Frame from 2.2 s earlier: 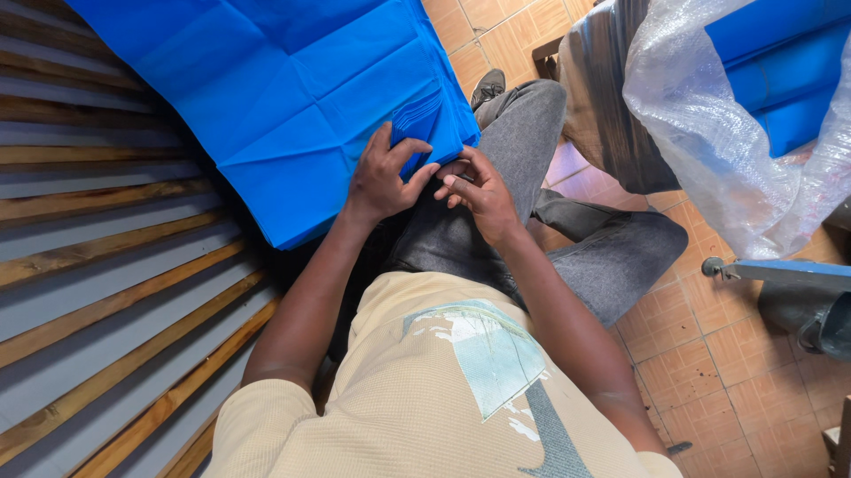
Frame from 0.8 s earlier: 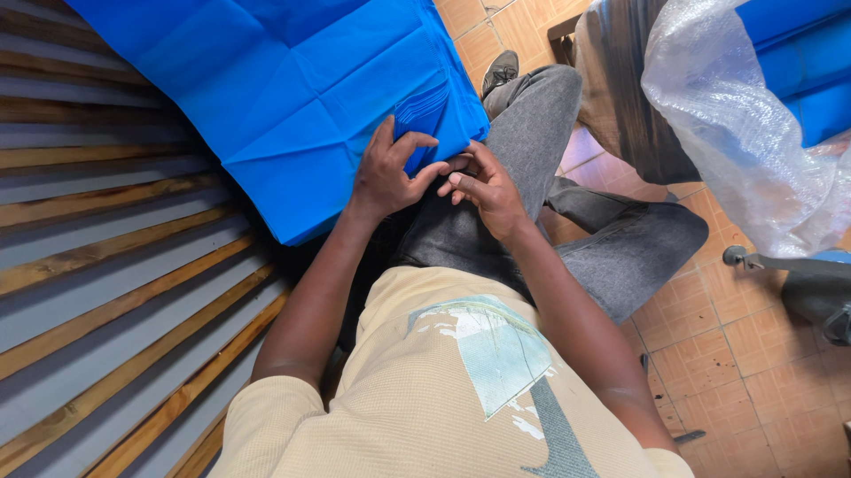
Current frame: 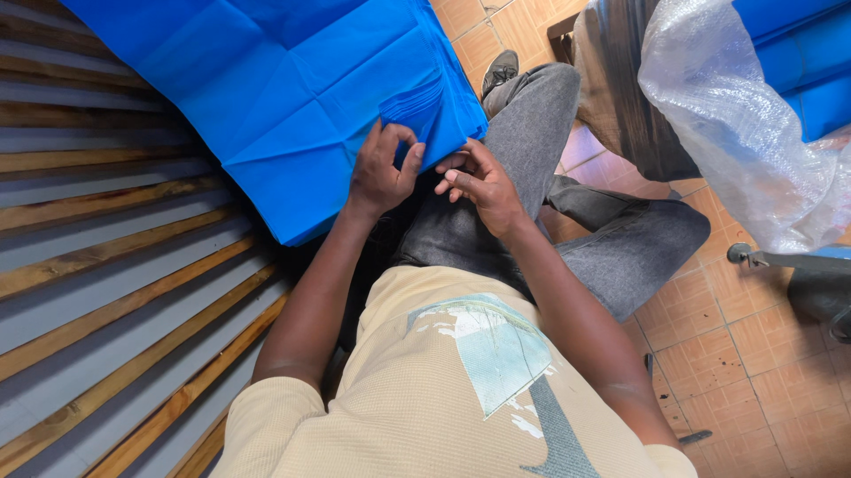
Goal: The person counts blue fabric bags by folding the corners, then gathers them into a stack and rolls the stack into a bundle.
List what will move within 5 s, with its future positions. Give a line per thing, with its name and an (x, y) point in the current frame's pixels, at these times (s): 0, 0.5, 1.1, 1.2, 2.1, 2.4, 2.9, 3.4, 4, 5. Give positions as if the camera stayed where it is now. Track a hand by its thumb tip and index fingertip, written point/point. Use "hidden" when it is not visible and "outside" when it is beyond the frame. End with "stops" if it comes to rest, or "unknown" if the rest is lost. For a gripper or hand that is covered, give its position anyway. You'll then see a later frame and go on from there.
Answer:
stack of blue fabric bags: (303, 84) (304, 84) (300, 87) (299, 86) (298, 91) (297, 95) (292, 96) (292, 98) (290, 95) (269, 72)
left hand: (420, 150)/(414, 146) (411, 143)/(440, 136) (441, 166)/(437, 135) (438, 165)/(433, 136) (406, 147)/(429, 132) (437, 163)/(432, 135) (429, 158)/(430, 138) (427, 153)/(426, 149) (404, 140)/(403, 142) (434, 162)/(428, 137)

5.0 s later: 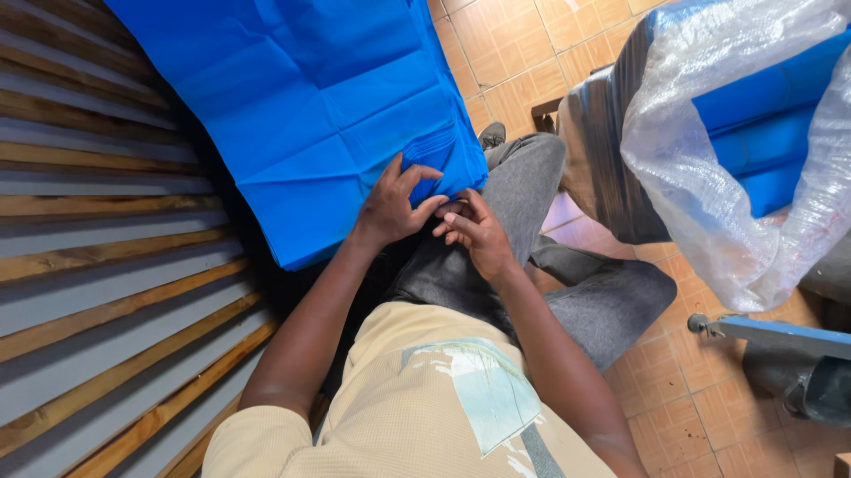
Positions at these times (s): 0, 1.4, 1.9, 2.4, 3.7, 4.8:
left hand: (443, 200)/(440, 177) (444, 199)/(444, 179) (427, 182)/(429, 174) (450, 204)/(446, 174) (440, 186)/(436, 184) (450, 201)/(447, 178)

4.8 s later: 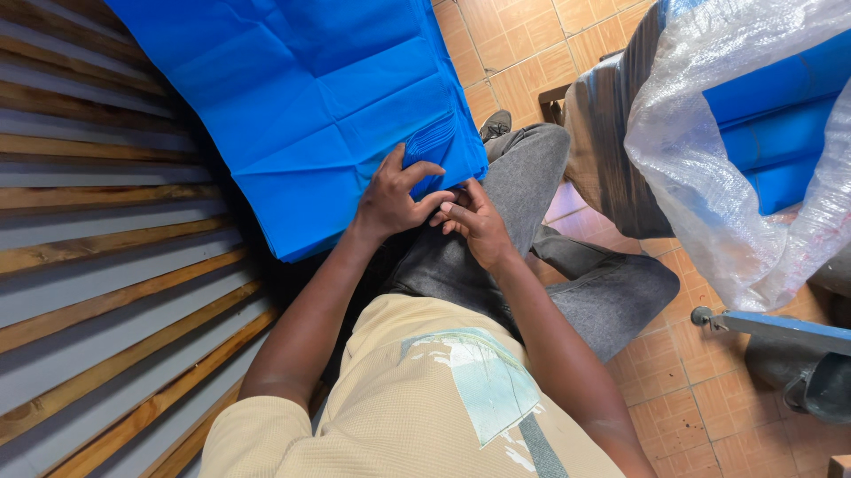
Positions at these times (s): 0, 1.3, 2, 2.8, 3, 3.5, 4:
left hand: (447, 195)/(444, 171) (426, 181)/(443, 178) (443, 185)/(441, 175) (448, 190)/(442, 176) (444, 186)/(441, 177) (431, 180)/(438, 175) (436, 180)/(438, 176)

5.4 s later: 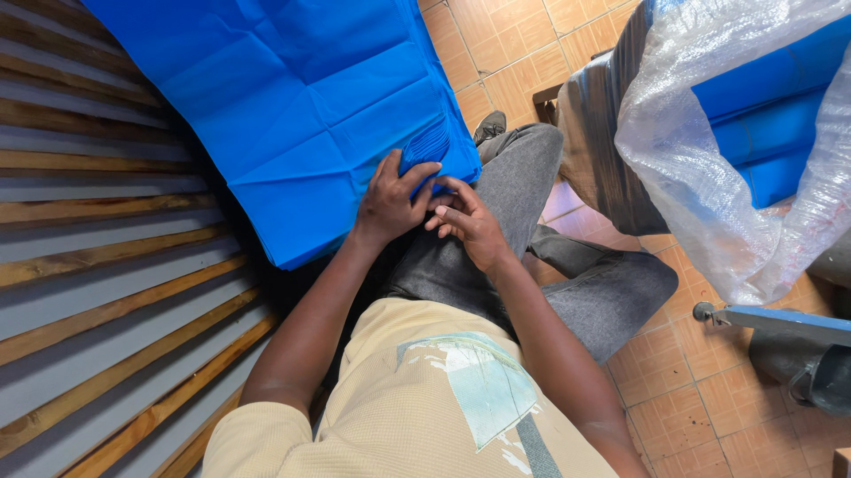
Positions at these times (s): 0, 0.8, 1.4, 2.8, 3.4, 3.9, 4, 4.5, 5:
stack of blue fabric bags: (293, 101) (290, 97) (292, 88) (515, 220) (697, 410) (689, 447) (724, 462) (666, 326) (585, 280)
left hand: (430, 183)/(439, 166) (444, 194)/(439, 173) (430, 182)/(432, 175) (458, 168)/(576, 22) (654, 340)/(705, 322) outside/(728, 459) outside (576, 265)/(612, 293) (501, 244)/(551, 256)
right hand: (438, 208)/(436, 177) (452, 200)/(466, 165) (435, 197)/(437, 175) (594, 292)/(570, 216) outside/(752, 452) outside/(706, 475) outside (631, 438)/(641, 431) (584, 397)/(586, 388)

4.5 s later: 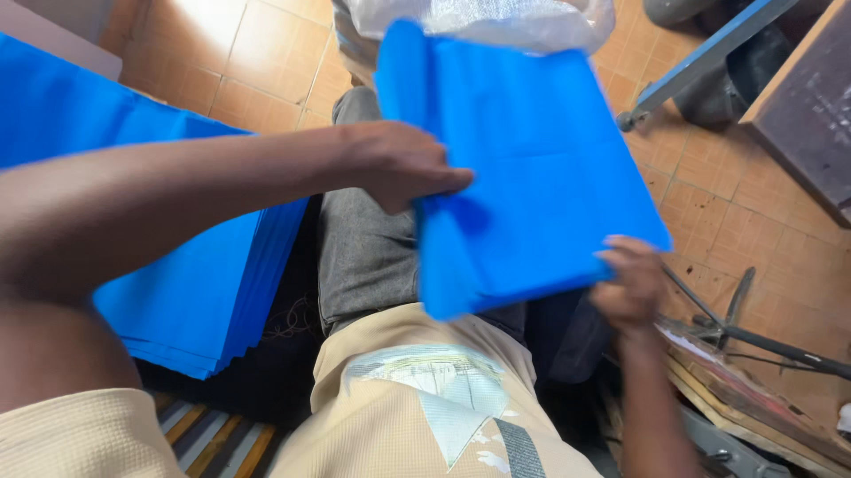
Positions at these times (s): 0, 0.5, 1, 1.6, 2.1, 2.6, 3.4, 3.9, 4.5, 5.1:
stack of blue fabric bags: (519, 173) (462, 198) (462, 207) (453, 215) (480, 220) (462, 208) (460, 191) (454, 185) stops
left hand: (404, 197)/(447, 190) (384, 234)/(423, 206) (411, 213)/(432, 199) (414, 182)/(428, 175) (449, 191)/(438, 170) (409, 164)/(391, 152) (399, 150)/(375, 129) (399, 147)/(395, 146) (389, 144)/(394, 142) (389, 141)/(394, 143)
right hand: (601, 270)/(601, 258) (553, 276)/(547, 268) (434, 285)/(442, 247) (432, 278)/(421, 259) (430, 303)/(428, 261) (412, 290)/(406, 260) (427, 236)/(412, 240) (397, 249)/(402, 229) (427, 228)/(407, 231) (398, 249)/(411, 229)

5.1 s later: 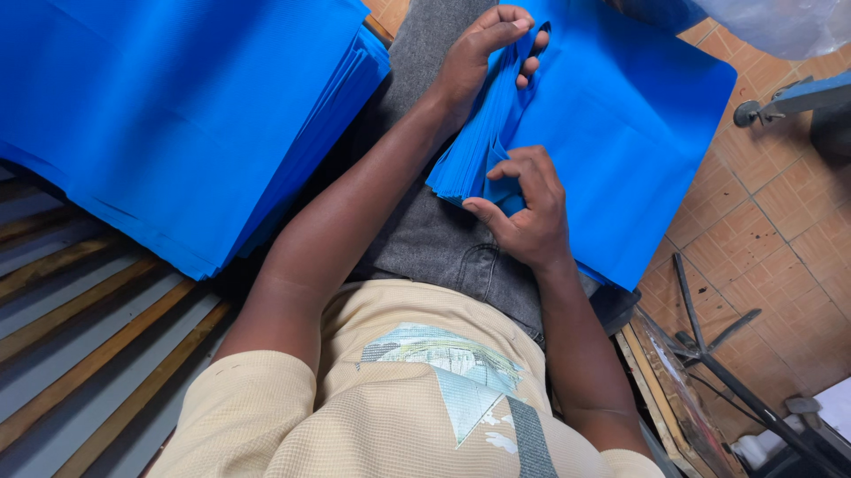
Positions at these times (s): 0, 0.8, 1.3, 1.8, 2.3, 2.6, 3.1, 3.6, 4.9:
right hand: (465, 202)/(493, 178) (473, 190)/(488, 186) (521, 189)/(500, 165) (470, 206)/(493, 177) (513, 189)/(515, 181) (485, 195)/(486, 172) (463, 204)/(489, 176) (471, 185)/(494, 192) (473, 181)/(491, 184)

